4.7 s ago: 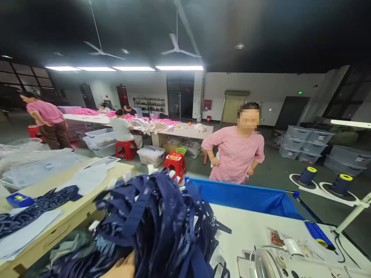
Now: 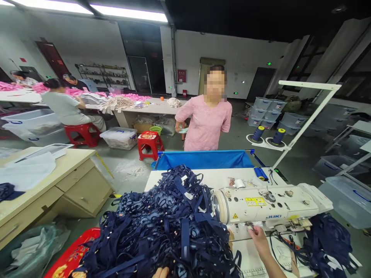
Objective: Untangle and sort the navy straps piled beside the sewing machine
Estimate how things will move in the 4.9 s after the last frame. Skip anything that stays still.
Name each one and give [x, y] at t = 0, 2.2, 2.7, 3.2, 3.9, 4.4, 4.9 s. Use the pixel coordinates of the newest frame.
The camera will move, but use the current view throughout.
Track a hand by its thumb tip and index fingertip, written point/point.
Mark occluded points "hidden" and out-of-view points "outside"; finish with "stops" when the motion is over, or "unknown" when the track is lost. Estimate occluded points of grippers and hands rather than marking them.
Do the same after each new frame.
bundle of navy straps: [165, 230] [165, 230] [173, 233] [178, 234] [178, 236] [178, 236] [178, 233]

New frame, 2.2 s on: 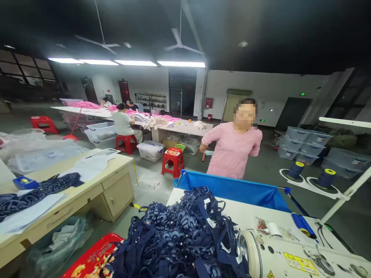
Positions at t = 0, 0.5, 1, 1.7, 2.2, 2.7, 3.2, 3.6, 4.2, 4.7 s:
bundle of navy straps: [180, 239] [187, 257] [193, 271] [193, 274] [193, 272] [193, 270] [193, 273] [191, 271] [193, 269] [193, 273]

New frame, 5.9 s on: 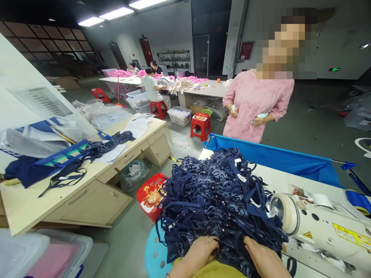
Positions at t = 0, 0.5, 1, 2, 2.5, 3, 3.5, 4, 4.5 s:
left hand: [214, 257]/[219, 250] [218, 261]/[227, 251] [215, 259]/[226, 248] unknown

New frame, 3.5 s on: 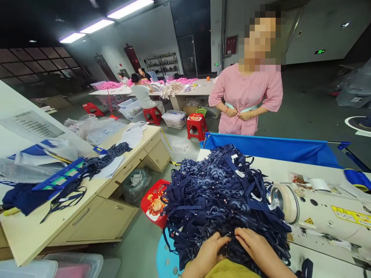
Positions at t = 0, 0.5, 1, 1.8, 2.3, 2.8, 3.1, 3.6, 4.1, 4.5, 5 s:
bundle of navy straps: [223, 206] [223, 205] [222, 205] [222, 204] [222, 205] [223, 203] [220, 201] [217, 202] [223, 202] stops
left hand: [227, 258]/[232, 241] [226, 258]/[231, 240] [225, 257]/[230, 241] [226, 256]/[227, 235] [227, 256]/[229, 237] [226, 250]/[226, 233] [226, 256]/[228, 235] [226, 251]/[225, 237] [230, 257]/[230, 239] [229, 247]/[230, 242] [229, 251]/[230, 243]
right hand: [240, 236]/[235, 237] [247, 239]/[236, 237] [237, 239]/[233, 241] [240, 235]/[238, 237] [232, 232]/[230, 235] [242, 229]/[238, 231] [238, 229]/[234, 233] [241, 225]/[236, 224] [240, 223]/[235, 223] [245, 228]/[240, 229] [236, 222]/[234, 222]

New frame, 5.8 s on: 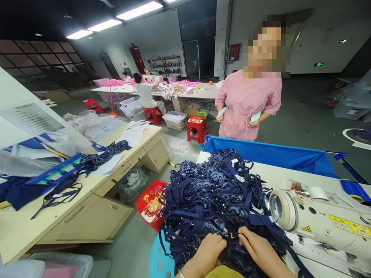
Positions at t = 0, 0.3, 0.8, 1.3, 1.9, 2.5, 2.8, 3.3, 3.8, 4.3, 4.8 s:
left hand: [224, 265]/[226, 246] [221, 265]/[228, 233] [220, 261]/[224, 234] [227, 255]/[225, 242] [225, 265]/[221, 222] [226, 265]/[221, 237] [227, 261]/[219, 237] [227, 263]/[221, 244] [226, 263]/[222, 221] [226, 261]/[221, 230] [228, 261]/[221, 231]
right hand: [241, 237]/[239, 238] [239, 230]/[236, 232] [234, 239]/[230, 242] [237, 225]/[236, 227] [233, 216]/[229, 215] [227, 219]/[224, 220] [233, 222]/[231, 222] [228, 221]/[225, 221] [235, 221]/[235, 223] [230, 211]/[226, 209] [238, 218]/[237, 220]

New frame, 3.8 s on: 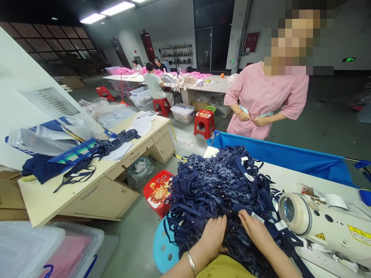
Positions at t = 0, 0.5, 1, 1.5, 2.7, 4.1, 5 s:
left hand: [228, 254]/[227, 215] [228, 252]/[225, 224] [230, 253]/[225, 225] [229, 253]/[227, 225] [230, 255]/[225, 219] [231, 257]/[224, 230] [229, 254]/[224, 229]
right hand: [240, 217]/[239, 218] [236, 207]/[232, 204] [243, 215]/[242, 217] [239, 204]/[237, 204] [231, 213]/[230, 216] stops

